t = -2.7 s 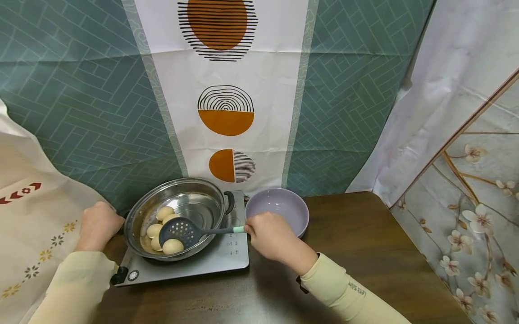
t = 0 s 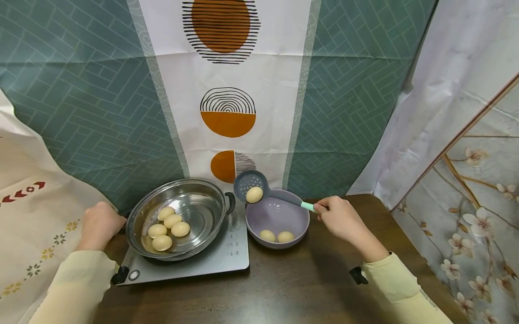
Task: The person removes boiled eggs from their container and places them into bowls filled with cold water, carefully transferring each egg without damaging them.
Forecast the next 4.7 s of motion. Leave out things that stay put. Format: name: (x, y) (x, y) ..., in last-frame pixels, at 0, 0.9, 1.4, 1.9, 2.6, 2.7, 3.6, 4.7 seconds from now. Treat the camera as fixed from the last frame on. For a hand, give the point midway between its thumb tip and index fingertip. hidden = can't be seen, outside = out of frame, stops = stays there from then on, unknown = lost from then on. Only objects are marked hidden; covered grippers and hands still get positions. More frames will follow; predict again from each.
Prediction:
gray slotted spoon with mint band: (272, 194) (288, 212) (287, 216) (288, 214) (288, 211) (287, 210) (281, 192) (226, 199)
boiled egg: (254, 194) (272, 213) (261, 219) (261, 217) (260, 222) stops
right hand: (313, 210) (325, 226) (322, 226) (322, 226) (323, 223) (323, 222) (317, 208) (265, 217)

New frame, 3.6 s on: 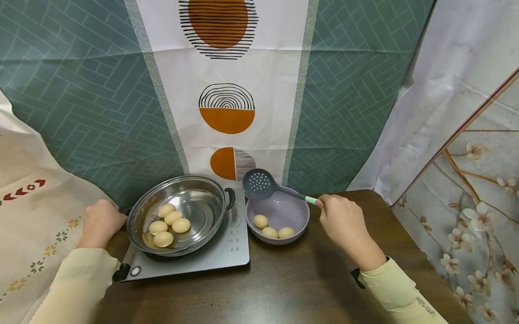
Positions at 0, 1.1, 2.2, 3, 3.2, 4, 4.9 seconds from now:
gray slotted spoon with mint band: (281, 189) (225, 196) (213, 212) (202, 226) (199, 230) (203, 226) (220, 212)
boiled egg: (181, 225) (181, 225) (175, 231) (173, 245) (178, 244) (177, 237) (196, 218)
right hand: (317, 205) (265, 214) (246, 224) (238, 232) (238, 232) (242, 229) (259, 220)

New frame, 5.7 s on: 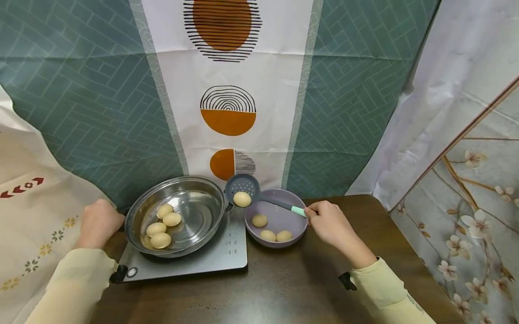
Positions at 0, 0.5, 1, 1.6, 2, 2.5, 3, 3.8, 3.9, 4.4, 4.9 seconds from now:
gray slotted spoon with mint band: (264, 198) (280, 202) (289, 209) (293, 212) (290, 210) (290, 205) (290, 200) (290, 197) (289, 197) (281, 188) (231, 189)
boiled egg: (242, 199) (259, 201) (269, 210) (275, 216) (272, 218) (278, 217) stops
right hand: (304, 216) (322, 221) (328, 225) (329, 224) (328, 222) (327, 219) (328, 216) (327, 214) (327, 214) (316, 204) (271, 207)

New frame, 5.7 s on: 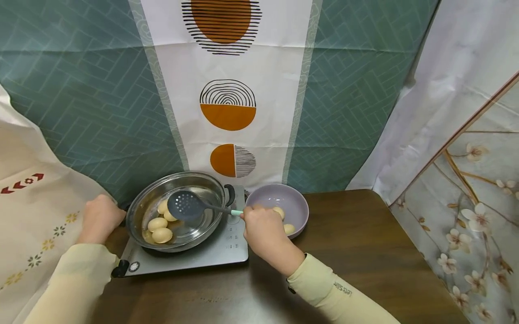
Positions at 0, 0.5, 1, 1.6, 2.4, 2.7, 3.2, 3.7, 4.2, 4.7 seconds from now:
gray slotted spoon with mint band: (208, 206) (200, 215) (195, 224) (193, 229) (197, 224) (197, 219) (200, 218) (214, 205) (229, 198) (255, 189)
boiled egg: (162, 235) (162, 235) (158, 239) (173, 240) (174, 234) (174, 227) (177, 226) (191, 211) (206, 203) (233, 191)
right hand: (243, 218) (234, 226) (229, 232) (231, 232) (236, 227) (237, 223) (240, 221) (256, 216) (271, 211) (296, 205)

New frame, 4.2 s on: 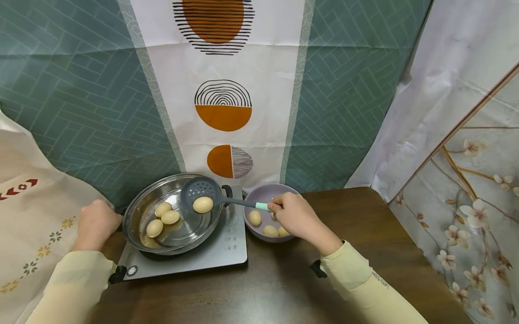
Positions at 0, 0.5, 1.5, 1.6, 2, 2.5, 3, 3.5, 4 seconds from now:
gray slotted spoon with mint band: (225, 200) (251, 190) (283, 196) (285, 196) (286, 202) (288, 207) (287, 208) (286, 207) (288, 203)
boiled egg: (203, 204) (229, 193) (264, 197) (267, 199) (268, 206) (271, 212) (269, 215) (262, 223) (263, 211)
right hand: (268, 212) (293, 205) (322, 211) (324, 212) (325, 216) (325, 220) (323, 222) (322, 221) (323, 217)

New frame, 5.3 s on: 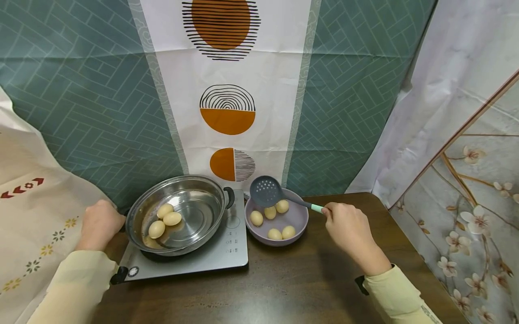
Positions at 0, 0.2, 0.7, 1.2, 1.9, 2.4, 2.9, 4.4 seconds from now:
gray slotted spoon with mint band: (285, 197) (279, 193) (253, 181) (221, 192) (212, 202) (202, 210) (194, 223) (197, 225)
boiled egg: (157, 229) (157, 229) (157, 229) (157, 229) (157, 229) (157, 229) (160, 241) (167, 234)
right hand: (322, 212) (315, 209) (290, 202) (256, 210) (242, 215) (233, 222) (227, 231) (233, 228)

